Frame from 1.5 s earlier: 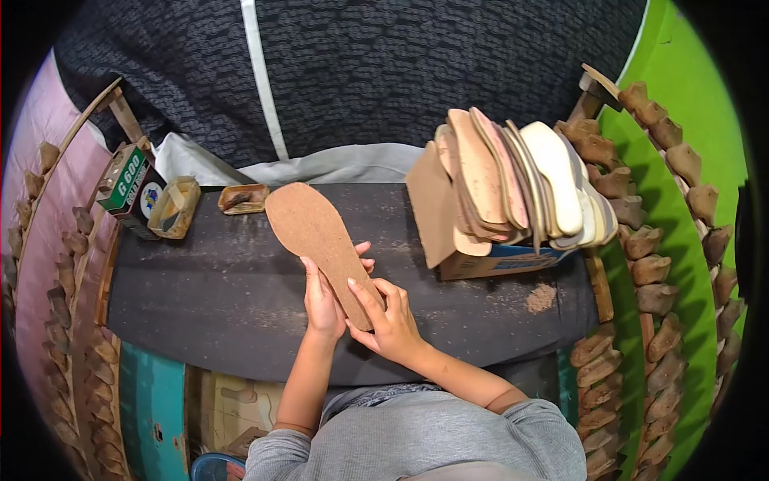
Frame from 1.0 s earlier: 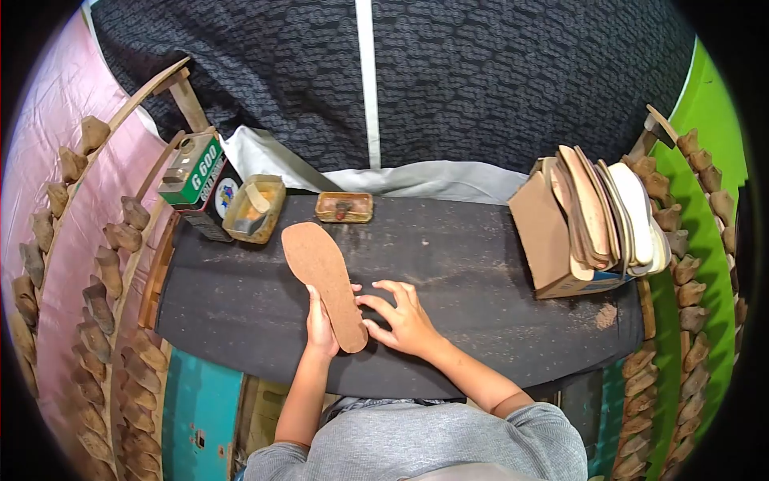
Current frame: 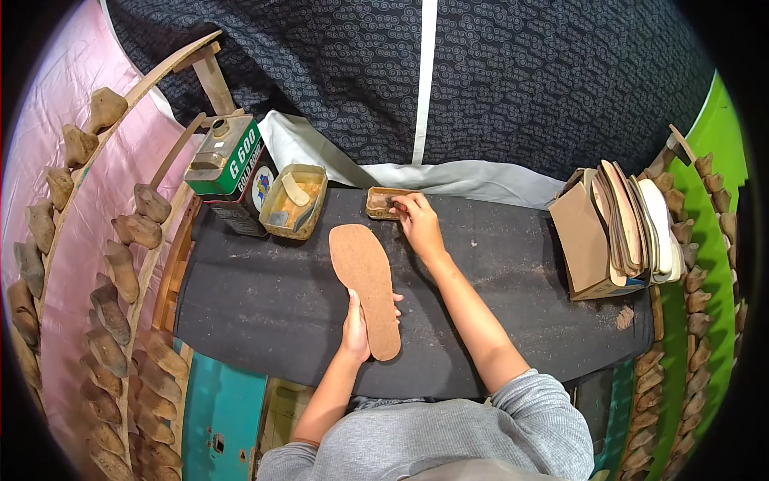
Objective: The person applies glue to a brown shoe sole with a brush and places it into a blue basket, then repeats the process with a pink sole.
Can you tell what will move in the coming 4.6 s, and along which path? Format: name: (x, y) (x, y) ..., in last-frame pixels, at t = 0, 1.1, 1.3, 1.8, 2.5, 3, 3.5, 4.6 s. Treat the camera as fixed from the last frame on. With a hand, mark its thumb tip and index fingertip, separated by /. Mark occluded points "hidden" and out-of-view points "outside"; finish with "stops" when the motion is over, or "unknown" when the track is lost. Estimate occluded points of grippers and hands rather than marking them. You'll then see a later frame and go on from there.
brown shoe sole: (370, 286) (390, 280) (393, 285) (396, 288) (391, 289) (390, 287) (388, 279) (385, 269)
glue brush with dark and red handle: (398, 207) (419, 290) (413, 285) (421, 293) (419, 303) (414, 311) (402, 304) (394, 310)
left hand: (347, 289)/(386, 286) (362, 294)/(406, 291) (366, 299)/(411, 295) (369, 302)/(406, 299) (367, 300)/(405, 303) (364, 297)/(399, 290) (364, 290)/(400, 285) (363, 289)/(392, 284)
right hand: (399, 211)/(397, 202) (415, 314)/(419, 296) (413, 310)/(414, 294) (419, 319)/(424, 299) (419, 324)/(419, 308) (409, 344)/(409, 322) (408, 337)/(406, 321) (407, 342)/(399, 330)

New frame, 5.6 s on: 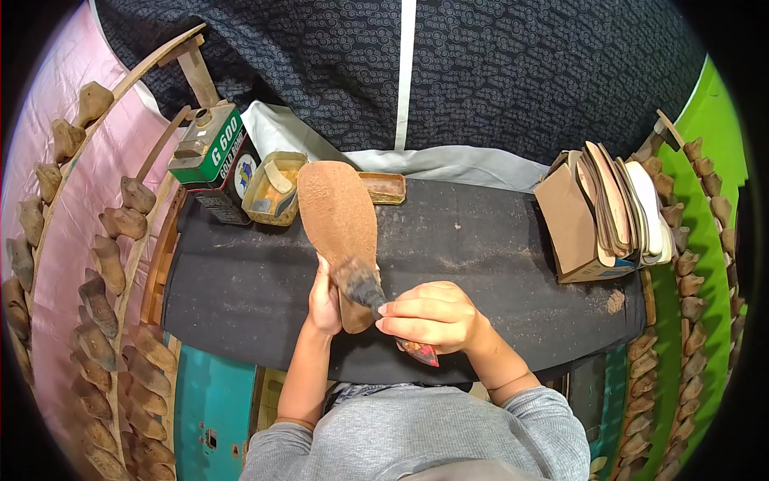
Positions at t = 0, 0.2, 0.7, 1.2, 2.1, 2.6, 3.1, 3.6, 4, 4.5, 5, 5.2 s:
brown shoe sole: (345, 239) (345, 241) (323, 238) (340, 242) (312, 231) (306, 223) (312, 223) (304, 227) (305, 225) (299, 225) (308, 222) (299, 217)
glue brush with dark and red handle: (383, 311) (375, 305) (375, 324) (389, 327) (384, 318) (382, 315) (379, 325) (389, 331) (391, 335) (411, 328) (405, 323) (404, 322)
left hand: (314, 254)/(360, 249) (318, 256)/(362, 250) (296, 252)/(347, 242) (313, 256)/(365, 252) (291, 249)/(335, 226) (289, 240)/(332, 217) (286, 241)/(336, 222) (280, 245)/(329, 221) (282, 238)/(330, 212) (273, 239)/(315, 209) (285, 236)/(330, 209) (276, 232)/(320, 205)
right hand: (395, 335)/(385, 323) (386, 339)/(377, 323) (388, 353)/(377, 339) (396, 352)/(388, 338) (394, 345)/(385, 330) (391, 341)/(385, 324) (389, 351)/(380, 335) (397, 354)/(388, 338) (398, 355)/(391, 344) (416, 348)/(408, 334) (411, 342)/(404, 329) (412, 342)/(405, 330)

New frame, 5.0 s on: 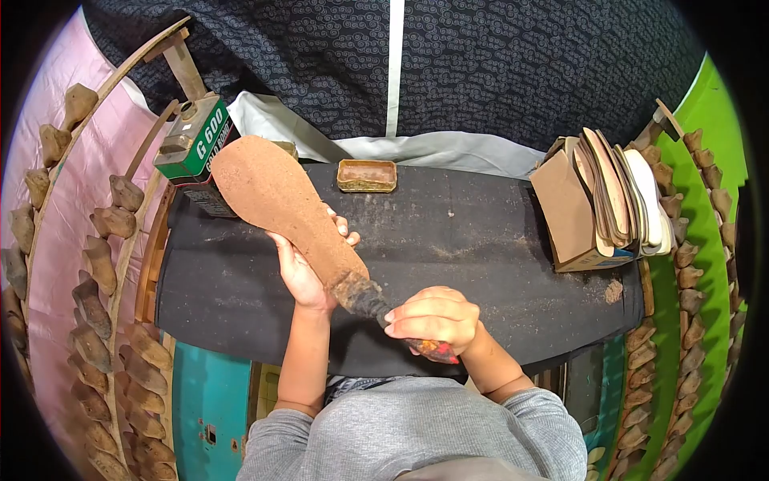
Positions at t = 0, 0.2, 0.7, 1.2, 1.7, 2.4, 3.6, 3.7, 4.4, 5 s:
brown shoe sole: (291, 214) (282, 209) (314, 247) (297, 258) (321, 256) (336, 256) (329, 249) (329, 248) (330, 243) (320, 246)
glue brush with dark and red handle: (393, 319) (392, 318) (390, 175) (376, 173) (376, 172) (361, 232) (366, 238) (377, 247) (365, 273) (363, 299)
left hand: (268, 230)/(313, 200) (259, 225)/(303, 196) (282, 261)/(334, 251) (270, 277)/(323, 264) (287, 274)/(346, 265) (306, 282)/(362, 271) (298, 274)/(356, 265) (299, 272)/(354, 263) (296, 265)/(344, 245) (292, 270)/(338, 248)
right hand: (400, 339)/(392, 326) (401, 338)/(392, 326) (402, 178)/(395, 168) (383, 172)/(377, 165) (397, 191)/(378, 171) (376, 253)/(363, 242) (369, 277)/(367, 246) (381, 277)/(377, 249) (375, 304)/(363, 285) (370, 330)/(358, 311)

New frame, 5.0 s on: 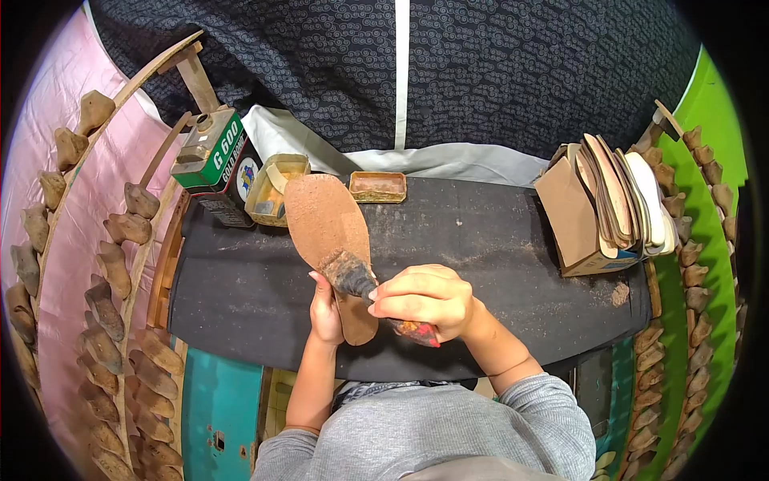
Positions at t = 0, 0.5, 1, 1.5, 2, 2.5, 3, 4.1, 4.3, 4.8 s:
brown shoe sole: (335, 251) (329, 253) (325, 255) (305, 264) (298, 275) (307, 267) (323, 253) (315, 255) stops
glue brush with dark and red handle: (379, 297) (391, 283) (382, 270) (402, 180) (388, 178) (393, 172) (361, 219) (383, 276) (374, 271) (363, 295)
left hand: (308, 274)/(353, 254) (296, 274)/(352, 260) (294, 277)/(351, 261) (278, 278)/(328, 268) (269, 290)/(318, 278) (280, 283)/(329, 271) (292, 270)/(344, 259) (284, 274)/(333, 254) (288, 273)/(336, 251) (284, 272)/(326, 249)
right hand: (385, 327)/(374, 308) (398, 312)/(391, 294) (389, 302)/(384, 282) (427, 200)/(418, 185) (393, 172)/(390, 168) (401, 172)/(393, 163) (382, 239)/(364, 227) (392, 297)/(385, 284) (381, 296)/(374, 281) (375, 323)/(368, 309)

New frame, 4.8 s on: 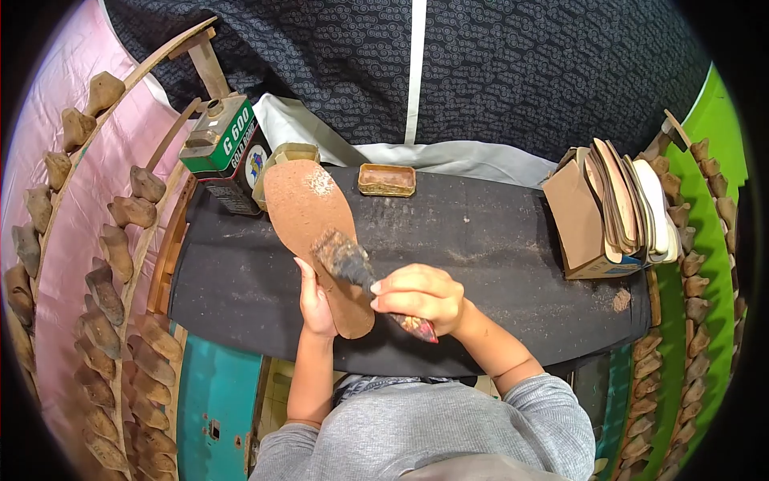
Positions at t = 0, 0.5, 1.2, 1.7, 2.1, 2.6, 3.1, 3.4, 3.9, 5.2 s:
brown shoe sole: (322, 242) (315, 242) (310, 234) (314, 228) (311, 230) (318, 232) (299, 233) (295, 234) (300, 235) (292, 230)
glue brush with dark and red handle: (374, 285) (388, 279) (398, 318) (390, 310) (378, 297) (380, 307) (404, 323) (395, 330) (388, 283) (402, 307)
left hand: (292, 260)/(335, 238) (284, 261)/(331, 236) (279, 254)/(330, 229) (283, 243)/(335, 225) (283, 244)/(331, 228) (290, 246)/(341, 233) (269, 241)/(314, 215) (265, 243)/(309, 216) stops
right hand: (384, 314)/(378, 299) (395, 298)/(392, 294) (404, 330)/(400, 320) (393, 327)/(392, 317) (381, 323)/(378, 308) (386, 329)/(381, 316) (410, 339)/(404, 331) (403, 351)/(396, 342) (406, 296)/(392, 289) (411, 315)/(403, 312)

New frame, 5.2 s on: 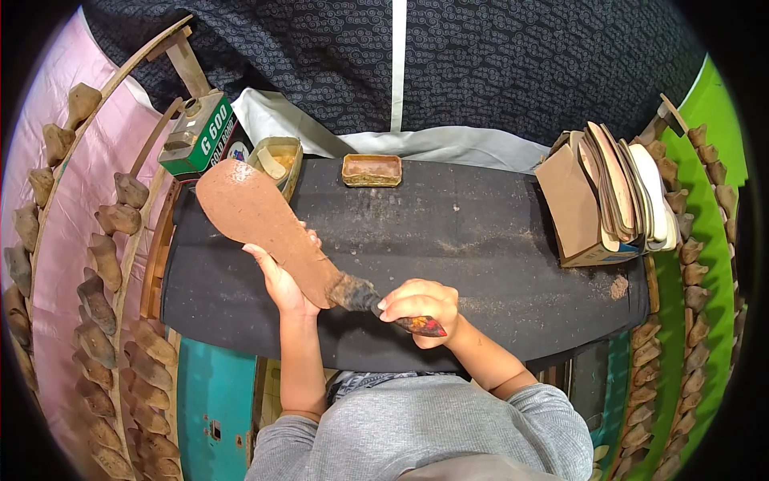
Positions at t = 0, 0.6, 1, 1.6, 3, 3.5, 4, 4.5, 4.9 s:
brown shoe sole: (270, 230) (272, 225) (275, 228) (291, 228) (311, 228) (326, 233) (350, 235) (340, 230) (331, 227)
glue brush with dark and red handle: (384, 308) (386, 320) (389, 326) (419, 309) (413, 325) (438, 308) (418, 296) (421, 320) (410, 312)
left hand: (244, 247)/(287, 218) (239, 241)/(286, 211) (242, 244)/(287, 212) (258, 246)/(309, 219) (280, 246)/(335, 227) (289, 247)/(347, 229) (316, 246)/(366, 231) (308, 244)/(362, 234) (298, 242)/(352, 227)
right hand: (394, 316)/(385, 314) (395, 341)/(387, 330) (399, 343)/(391, 334) (429, 317)/(418, 308) (413, 338)/(412, 331) (445, 318)/(439, 311) (413, 318)/(415, 301) (424, 334)/(417, 322) (416, 334)/(415, 323)

